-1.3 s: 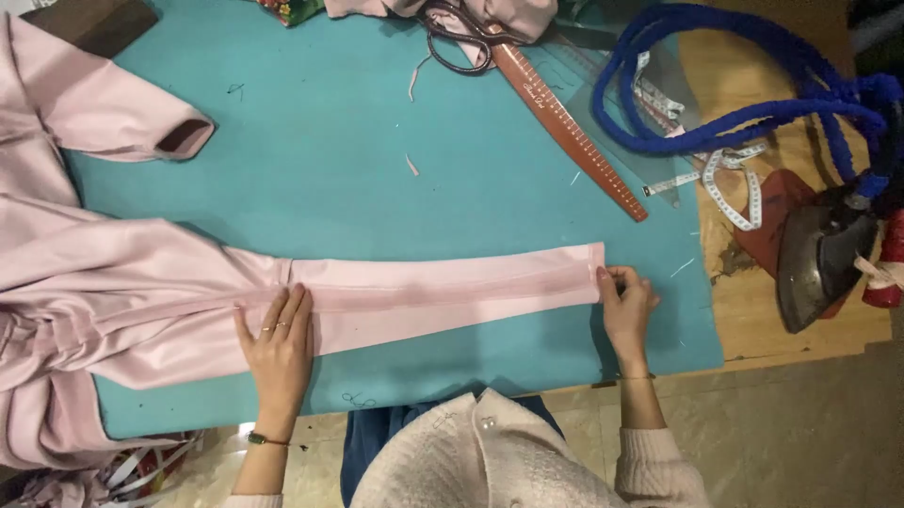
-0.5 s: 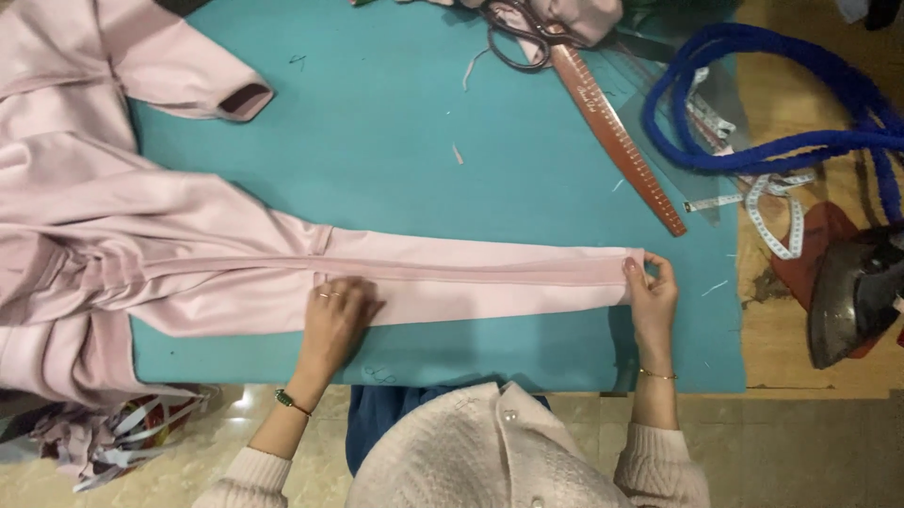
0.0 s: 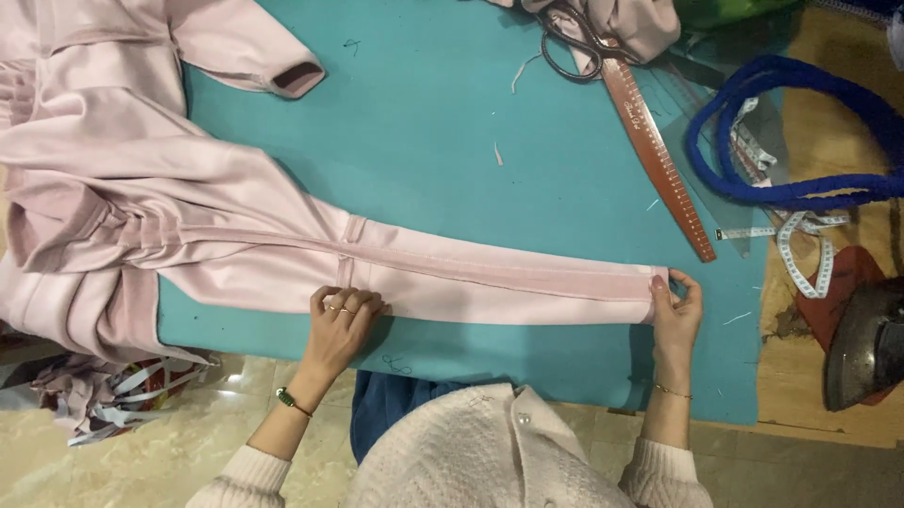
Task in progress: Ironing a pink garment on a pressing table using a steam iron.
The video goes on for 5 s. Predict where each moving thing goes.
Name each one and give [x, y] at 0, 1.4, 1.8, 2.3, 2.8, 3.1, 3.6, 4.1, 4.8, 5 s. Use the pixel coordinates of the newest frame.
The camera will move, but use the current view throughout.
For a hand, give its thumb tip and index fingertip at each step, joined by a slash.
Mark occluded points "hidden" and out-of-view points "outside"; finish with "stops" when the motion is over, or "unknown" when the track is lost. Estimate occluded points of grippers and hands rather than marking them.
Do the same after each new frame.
steam iron with red handle and blue hose: [869, 341] [869, 341] [869, 341] [869, 341] [869, 341] [876, 341] [728, 341] [635, 289] [588, 290] [552, 285]
left hand: [383, 306]/[378, 305] [444, 297]/[409, 253] [571, 332]/[574, 278] [534, 316]/[516, 267] [493, 312]/[472, 267] [553, 332]/[556, 286] [555, 326]/[554, 280] [508, 304]/[492, 263] [483, 305]/[466, 270] [442, 292]/[418, 257]
right hand: [657, 279]/[670, 272] [609, 303]/[647, 277] [628, 318]/[661, 289] [845, 371]/[885, 351] outside outside [761, 347]/[774, 320] [636, 314]/[653, 274] [560, 309]/[586, 281] [513, 301]/[542, 272]

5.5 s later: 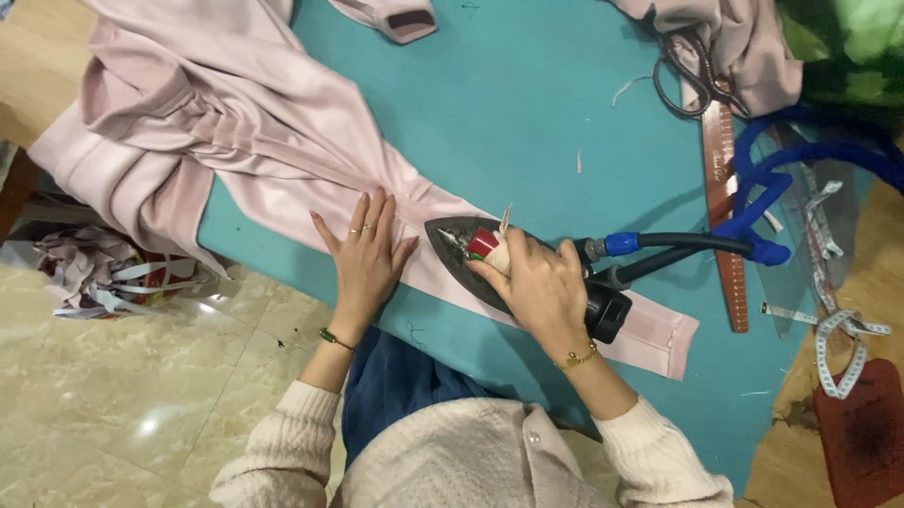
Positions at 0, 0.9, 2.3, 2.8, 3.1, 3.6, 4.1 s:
steam iron with red handle and blue hose: [516, 268] [483, 252] [512, 266] [507, 272] [581, 328] [673, 354] [628, 327]
left hand: [418, 236]/[392, 198] [379, 215]/[370, 178] [443, 261]/[419, 215] [450, 265]/[434, 217] [498, 296]/[493, 248] [543, 319]/[550, 275] [507, 292]/[503, 248]
right hand: [468, 268]/[508, 242] [433, 241]/[472, 222] [462, 263]/[505, 235] [465, 269]/[498, 245] [561, 322]/[584, 285] [651, 355]/[690, 348] [605, 337]/[642, 314]

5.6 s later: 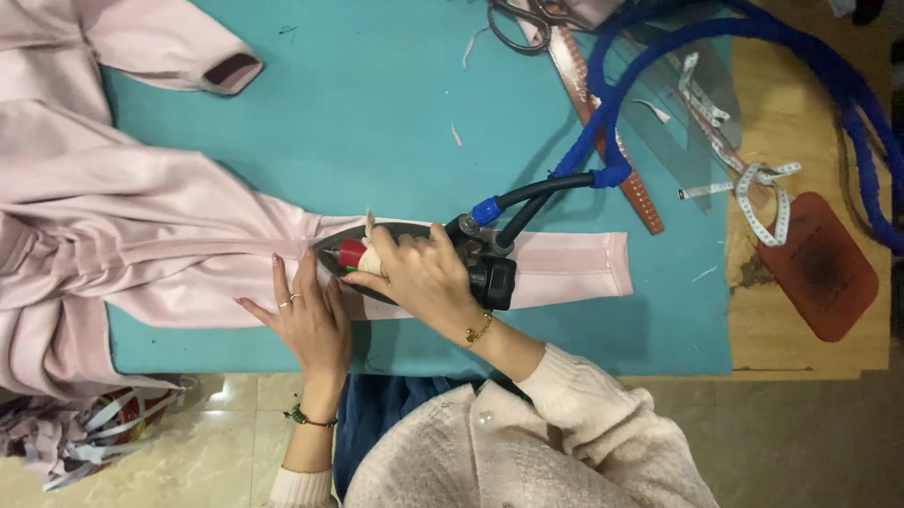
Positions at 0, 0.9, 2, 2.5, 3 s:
steam iron with red handle and blue hose: [407, 262] [433, 272] [421, 274] stops
left hand: [334, 278]/[312, 250] [348, 279]/[324, 250] [368, 366]/[378, 358] [397, 361]/[414, 355] [358, 444]/[373, 436]
right hand: [342, 286]/[379, 244] [376, 293]/[406, 254] unknown

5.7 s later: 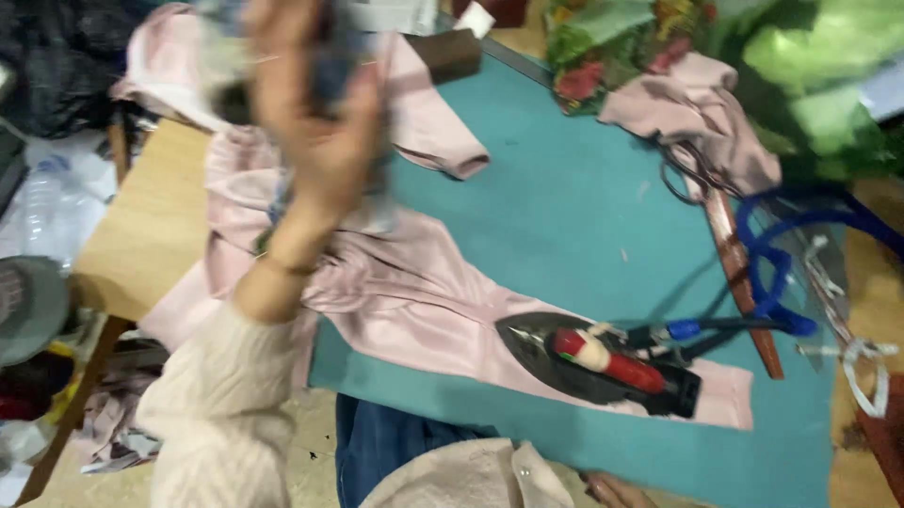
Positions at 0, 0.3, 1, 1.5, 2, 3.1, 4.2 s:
steam iron with red handle and blue hose: [596, 364] [596, 364] [588, 363] [582, 359] [581, 363] [659, 394] [637, 376]
blue floral cloth: [304, 71] [564, 132] [537, 194] stops
left hand: [372, 63]/[325, 3] [591, 199]/[607, 153] [489, 316]/[491, 296] [488, 348]/[483, 323] [480, 344]/[478, 331] [544, 387]/[541, 339] [539, 368]/[533, 347]
right hand: [601, 481]/[586, 473] [649, 461]/[620, 441] [579, 378]/[576, 327] [563, 359]/[563, 323] [560, 364]/[565, 337] [642, 403]/[644, 368] [611, 383]/[628, 358]

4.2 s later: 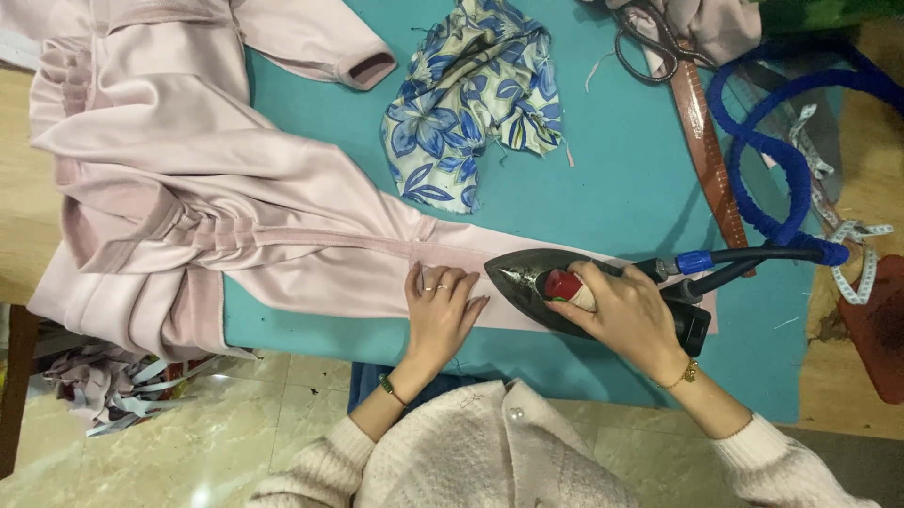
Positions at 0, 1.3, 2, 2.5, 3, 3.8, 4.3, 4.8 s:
steam iron with red handle and blue hose: [590, 295] [509, 280] [573, 296] [532, 289] [529, 281] [707, 342] [695, 312] [696, 312]
left hand: [486, 297]/[477, 276] [411, 278]/[399, 247] [426, 297]/[426, 262] [428, 304]/[420, 256] [427, 288]/[415, 257] [553, 320]/[545, 273] [574, 321]/[565, 273] [571, 319]/[571, 275]
right hand: [555, 307]/[575, 278] [460, 288]/[480, 260] [538, 300]/[557, 277] [487, 295]/[507, 267] [490, 294]/[510, 264] [697, 343]/[706, 312] [685, 321]/[707, 306] [684, 325]/[702, 297]

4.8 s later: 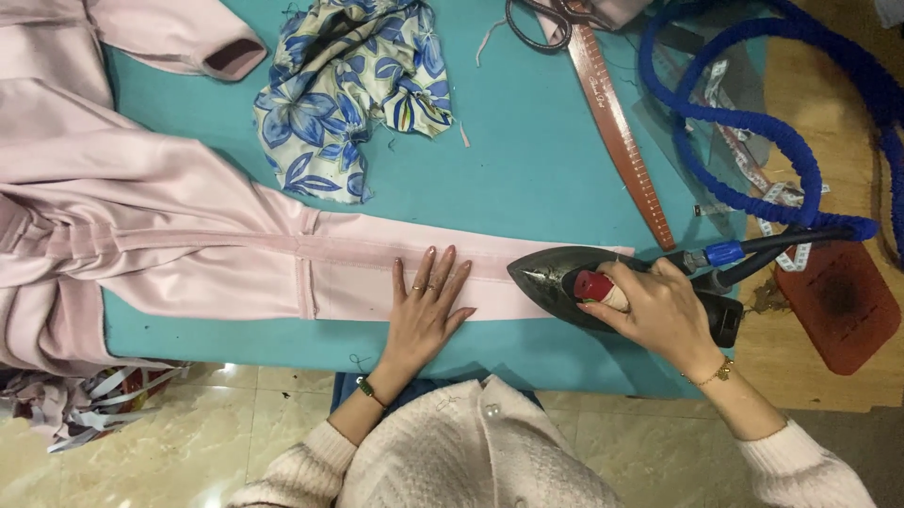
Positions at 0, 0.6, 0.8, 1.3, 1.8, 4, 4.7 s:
steam iron with red handle and blue hose: [616, 292] [618, 295] [617, 295] [622, 295] [644, 307] stops
white measuring tape: [784, 223] [784, 223] [784, 223] [784, 223] [792, 203] hidden hidden
clear plastic ruler: [678, 141] [678, 141] [678, 141] [678, 141] [678, 141] outside outside
right hand: [586, 307]/[605, 277] [584, 307]/[604, 275] [582, 306]/[603, 273] [577, 302]/[610, 264] [799, 233]/[825, 220] outside outside

